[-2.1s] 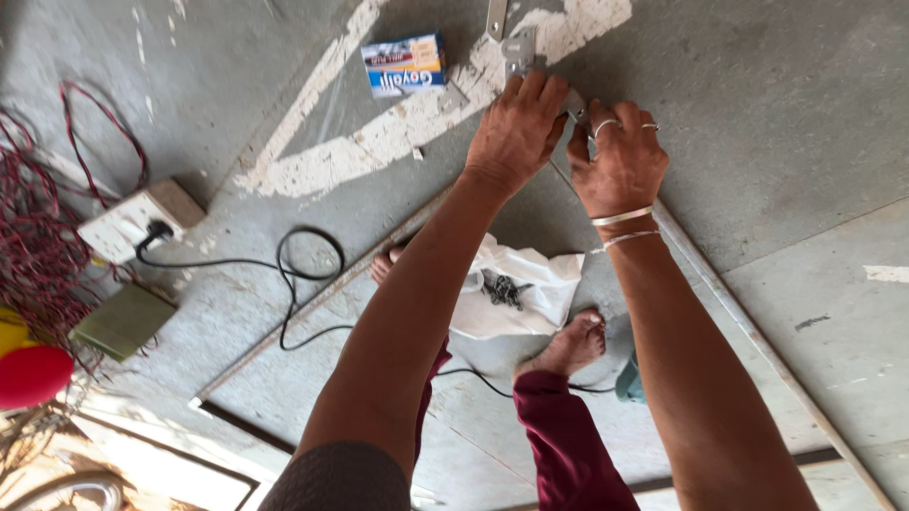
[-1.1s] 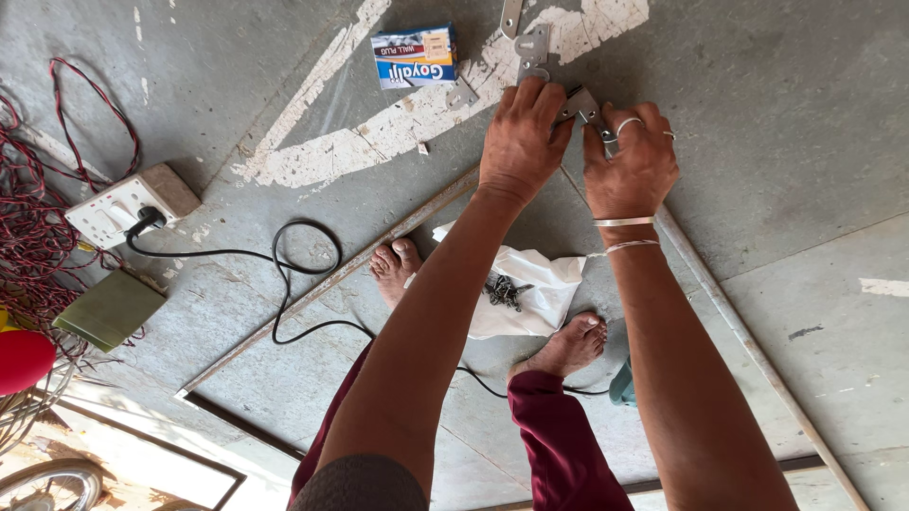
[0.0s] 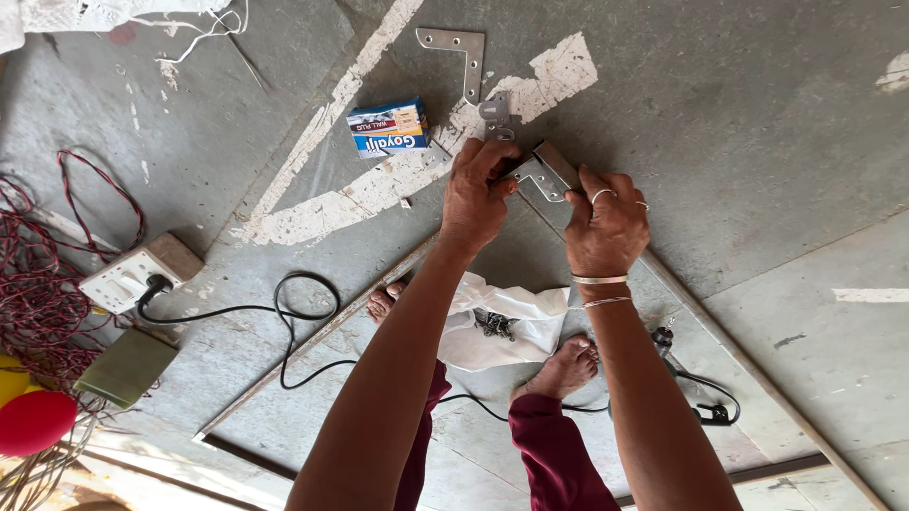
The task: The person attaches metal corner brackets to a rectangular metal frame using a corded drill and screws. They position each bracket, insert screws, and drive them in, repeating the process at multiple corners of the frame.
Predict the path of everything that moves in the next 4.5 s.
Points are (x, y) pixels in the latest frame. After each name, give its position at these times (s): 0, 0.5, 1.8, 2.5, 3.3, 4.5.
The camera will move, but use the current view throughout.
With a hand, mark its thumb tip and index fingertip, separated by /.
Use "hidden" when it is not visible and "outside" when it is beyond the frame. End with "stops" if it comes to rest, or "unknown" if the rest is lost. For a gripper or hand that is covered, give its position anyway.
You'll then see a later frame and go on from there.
green corded drill: (665, 372) (665, 372) (665, 372) (665, 372) (649, 376) (450, 475)
left hand: (515, 186)/(515, 157) (513, 182)/(518, 154) (528, 176)/(528, 138) (534, 158)/(527, 147) (533, 162)/(525, 153) (441, 424)/(482, 414)
right hand: (569, 194)/(580, 169) (570, 195)/(580, 167) (559, 180)/(572, 163) (559, 181)/(568, 166) (625, 371)/(692, 372) (461, 435)/(494, 403)

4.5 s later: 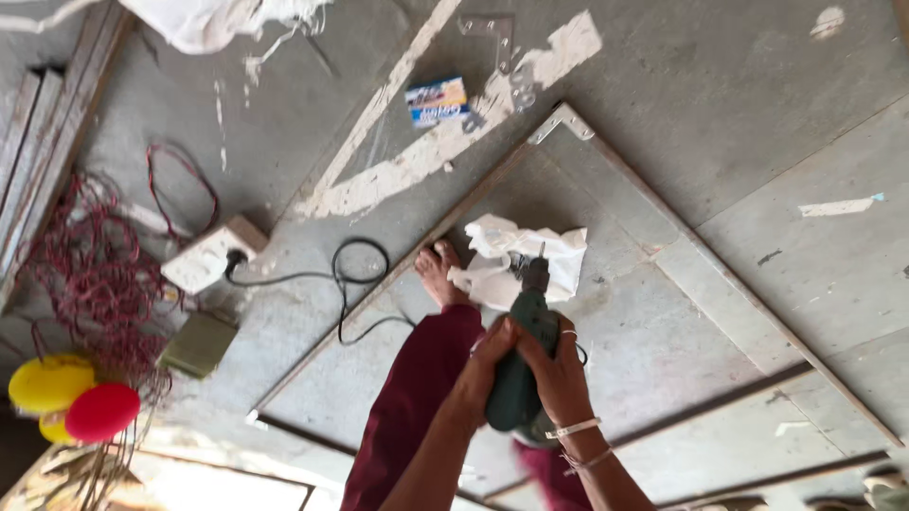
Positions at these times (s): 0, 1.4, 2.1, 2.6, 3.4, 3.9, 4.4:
green corded drill: (521, 355) (600, 320) (627, 302) (647, 285) (634, 289) (641, 289) (635, 296)
small metal screw: hidden hidden hidden hidden (522, 264) (531, 197) (539, 216)
left hand: (510, 316)/(535, 316) (489, 141)/(480, 142) (523, 266)/(493, 266) (527, 275)/(518, 280) (518, 265)/(522, 263) (523, 185)/(532, 195) (537, 205)/(540, 210)
right hand: (520, 335)/(539, 316) (596, 389)/(597, 338) (611, 367)/(623, 319) (633, 354)/(647, 319) (637, 358)/(642, 325) (639, 362)/(649, 323) (634, 359)/(642, 314)

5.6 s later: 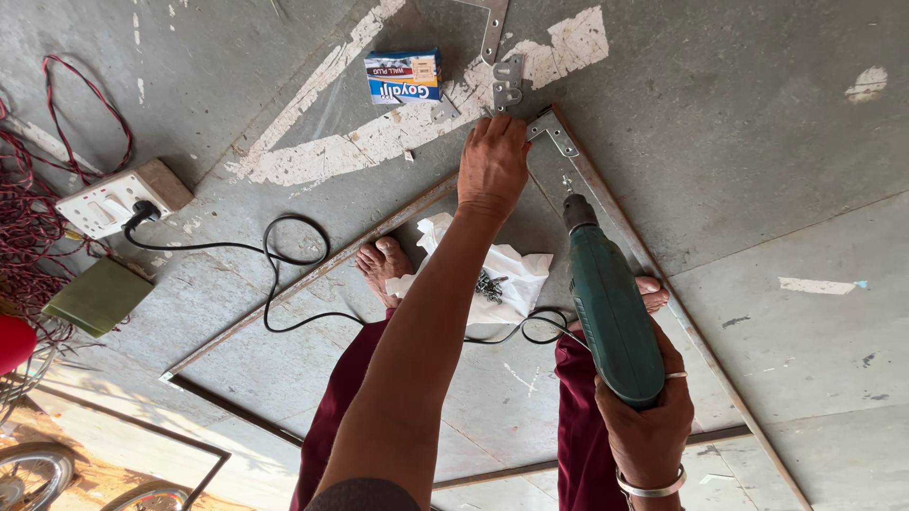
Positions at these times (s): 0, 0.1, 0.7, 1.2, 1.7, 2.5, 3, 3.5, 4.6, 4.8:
L-shaped metal corner bracket: (548, 124) (549, 124) (549, 122) (552, 121) (550, 122) (453, 92) stops
green corded drill: (614, 312) (623, 315) (718, 346) (707, 328) (696, 325) (570, 352) (513, 283) (515, 279) (506, 283) (506, 283)
long metal frame bar: (680, 312) (680, 312) (680, 312) (680, 312) (680, 312) (680, 312) (680, 312) (674, 317) (674, 305) (662, 277)
small metal screw: (565, 182) (562, 179) (594, 165) (585, 179) (585, 179) (435, 258) (451, 208) (467, 207) (464, 207) hidden
left hand: (529, 145)/(522, 134) (528, 147)/(520, 139) (529, 144)/(531, 109) (531, 146)/(540, 112) (530, 146)/(538, 115) (495, 303)/(540, 295) (510, 221)/(506, 246) (521, 242)/(481, 241) (444, 165)/(420, 143) (462, 186)/(448, 166)
right hand: (600, 378)/(647, 328) (609, 387)/(656, 333) (668, 411)/(707, 344) (670, 412)/(697, 351) (661, 398)/(689, 341) (581, 432)/(577, 360) (594, 237)/(601, 215) (604, 223)/(618, 203) (612, 223)/(625, 205) (620, 215)/(631, 195)

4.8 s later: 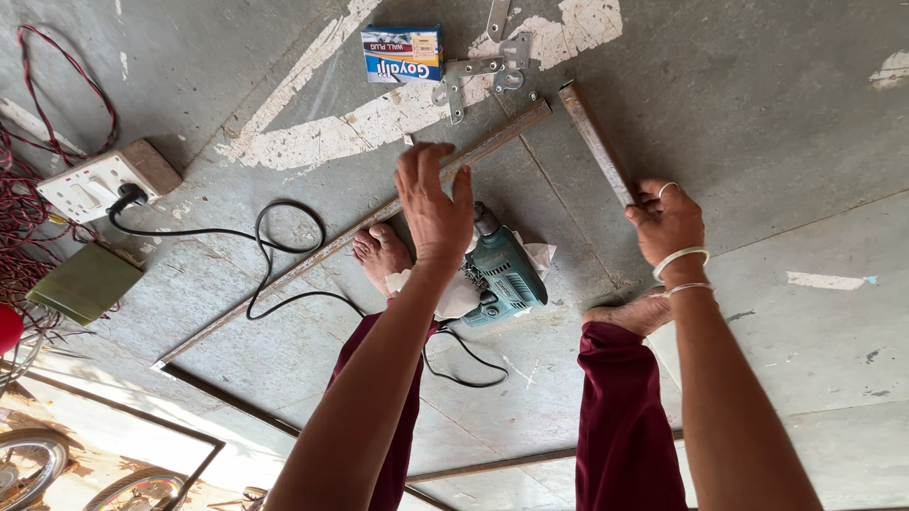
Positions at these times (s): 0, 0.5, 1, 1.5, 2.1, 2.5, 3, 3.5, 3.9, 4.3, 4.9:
long metal frame bar: (668, 270) (671, 303) (676, 304) (689, 293) (672, 283) (651, 258) (650, 261) (653, 262) (669, 283) (678, 296) (694, 298)
left hand: (464, 171)/(450, 150) (522, 174)/(518, 153) (533, 136)/(528, 117) (521, 105)/(521, 93) (526, 127)/(521, 104) (527, 124)/(534, 96) (528, 122)/(545, 89) (526, 124)/(539, 98) (525, 126)/(538, 102) (527, 129)/(520, 101) (519, 126)/(507, 100)
right hand: (626, 205)/(638, 185) (625, 225)/(611, 211) (628, 231)/(616, 213) (615, 205)/(630, 187) (610, 202)/(626, 188) (608, 209)/(626, 197) (606, 208)/(627, 195) (605, 212)/(626, 194) (608, 210)/(620, 196) stops

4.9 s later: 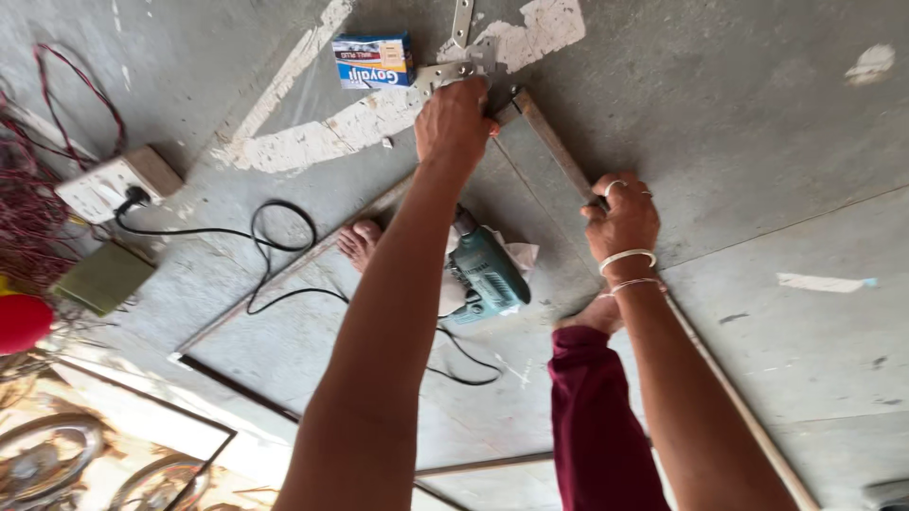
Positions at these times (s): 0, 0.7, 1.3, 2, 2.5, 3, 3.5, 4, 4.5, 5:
L-shaped metal corner bracket: (433, 75) (433, 75) (432, 75) (511, 140) (531, 109) stops
long metal frame bar: (668, 298) (648, 287) stops
left hand: (496, 127)/(483, 102) (414, 131)/(405, 130) (454, 112)/(426, 119) (476, 152)/(468, 146) (505, 117)/(487, 112) (502, 131)/(495, 115) (507, 130)/(500, 117) (503, 116)/(497, 114) stops
right hand: (588, 206)/(600, 191) (556, 267)/(586, 257) (538, 222)/(553, 197) (515, 162)/(534, 125) (537, 132)/(545, 98) (531, 128)/(540, 108) (537, 121)/(539, 108) (533, 125)/(538, 103) (535, 137)/(541, 101) (535, 126)/(540, 99)

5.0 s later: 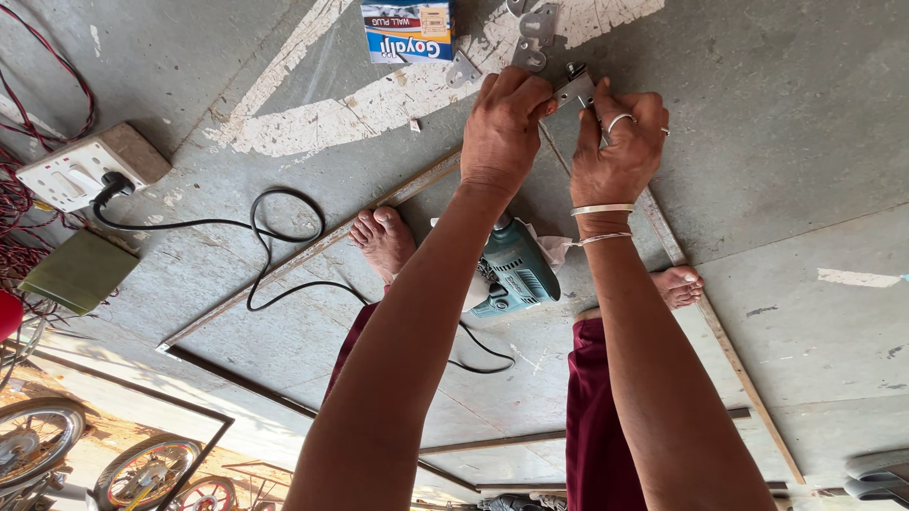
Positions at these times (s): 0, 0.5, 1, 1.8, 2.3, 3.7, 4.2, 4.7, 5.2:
L-shaped metal corner bracket: (579, 87) (578, 89) (581, 88) (577, 88) (577, 88) (577, 92) (575, 92) (572, 96) (566, 104)
green corded drill: (518, 265) (518, 265) (518, 265) (516, 265) (535, 293) (656, 259) (646, 251) (622, 239) (619, 235)
small metal screw: hidden hidden hidden (470, 178) (509, 195) (599, 111) (594, 105) (599, 101) (599, 97)
left hand: (552, 99)/(545, 98) (554, 114)/(548, 99) (557, 113)/(551, 91) (450, 190)/(453, 192) (540, 259)/(520, 236) (562, 105)/(553, 101) (564, 106)/(551, 104) (558, 113)/(547, 90) (554, 117)/(542, 95)
right hand: (585, 111)/(595, 81) (586, 111)/(598, 82) (578, 119)/(611, 74) (503, 315)/(521, 291) (511, 341)/(519, 317) (632, 329)/(707, 270) (619, 321)/(691, 264) (611, 328)/(667, 233) (614, 337)/(659, 228)

